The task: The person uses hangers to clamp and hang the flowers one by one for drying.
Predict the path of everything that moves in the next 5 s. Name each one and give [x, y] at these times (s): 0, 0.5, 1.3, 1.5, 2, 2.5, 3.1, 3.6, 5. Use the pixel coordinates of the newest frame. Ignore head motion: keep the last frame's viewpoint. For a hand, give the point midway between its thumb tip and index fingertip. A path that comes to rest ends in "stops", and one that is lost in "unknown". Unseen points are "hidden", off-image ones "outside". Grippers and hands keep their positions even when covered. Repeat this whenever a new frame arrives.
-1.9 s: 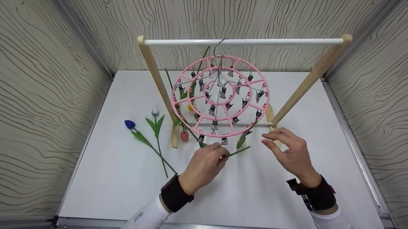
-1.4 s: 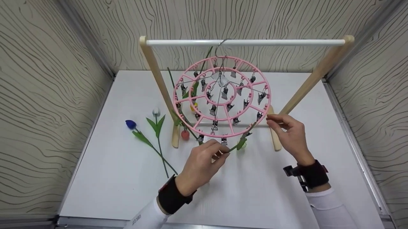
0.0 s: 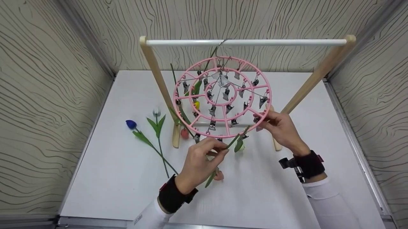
peach tulip: [217, 165] [221, 165] [227, 164] [230, 160] [236, 161] [239, 159] [237, 153] [233, 154] [241, 145]
left hand: [232, 156] [233, 156] [235, 156] [235, 155] [239, 156] [241, 155] [237, 151] [236, 149] [210, 152]
right hand: [260, 125] [259, 132] [250, 138] [248, 140] [246, 144] [245, 149] [240, 150] [237, 151] [244, 146]

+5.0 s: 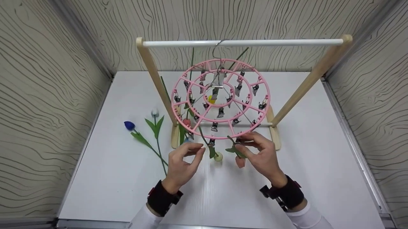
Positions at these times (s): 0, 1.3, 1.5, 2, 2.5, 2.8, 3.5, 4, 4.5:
peach tulip: [236, 149] [258, 116] stops
dark blue tulip: [149, 145] [149, 145] [149, 145] [149, 146] [150, 145] [152, 142] [159, 135] [170, 136] [191, 138]
left hand: [208, 153] [153, 153] [155, 155] [155, 156] [156, 153] [159, 150] [169, 143] [181, 144] [204, 146]
right hand: [242, 147] [259, 145] [262, 147] [264, 150] [264, 152] [261, 156] [250, 163] [236, 167] [230, 166]

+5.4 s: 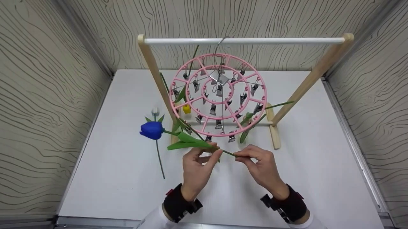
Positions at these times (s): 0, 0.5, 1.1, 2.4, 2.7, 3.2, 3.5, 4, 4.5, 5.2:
dark blue tulip: [196, 142] [200, 146] [198, 160] [203, 166] [207, 169] [210, 166] [211, 164] [211, 161] [215, 162] [217, 161]
left hand: [225, 154] [239, 169] [234, 165] [234, 167] [237, 169] [235, 165] [234, 163] [230, 159] [228, 154] [229, 155]
right hand: [239, 162] [245, 161] [247, 164] [251, 164] [250, 163] [252, 157] [270, 143] [275, 118] [268, 104] [261, 102]

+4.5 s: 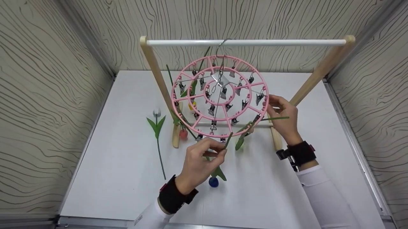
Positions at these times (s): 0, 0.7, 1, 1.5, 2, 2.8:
right hand: [270, 105] [263, 104] [264, 107] [266, 107] [267, 113] [270, 126]

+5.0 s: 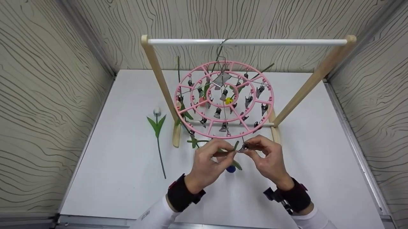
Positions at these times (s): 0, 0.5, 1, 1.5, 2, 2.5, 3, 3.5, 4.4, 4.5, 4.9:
dark blue tulip: [232, 158] [232, 156] [233, 153] [233, 152] [238, 152] [240, 147] [242, 140] [259, 118] stops
left hand: [239, 157] [238, 154] [238, 152] [237, 149] [233, 152] [213, 157] [182, 145] [165, 149] [162, 151] stops
right hand: [248, 152] [243, 154] [241, 154] [239, 153] [244, 152] [248, 148] [252, 146] [259, 145] [264, 152] stops

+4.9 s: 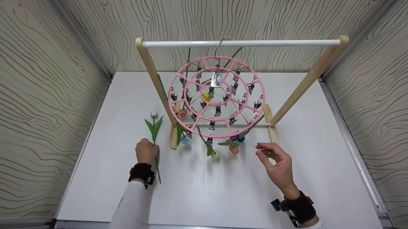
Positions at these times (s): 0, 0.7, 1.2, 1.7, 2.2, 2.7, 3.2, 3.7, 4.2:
white tulip with pale blue tint: [154, 142] [157, 141] [157, 137] [166, 139] [184, 141] [191, 143] [192, 146] [197, 147] [195, 159]
left hand: [160, 154] [164, 150] [169, 148] [179, 149] [197, 151] [208, 153] [214, 153] [229, 168] [234, 167]
right hand: [262, 154] [258, 156] [251, 161] [237, 169] [229, 169] [233, 167] [238, 165] [243, 163] [245, 166]

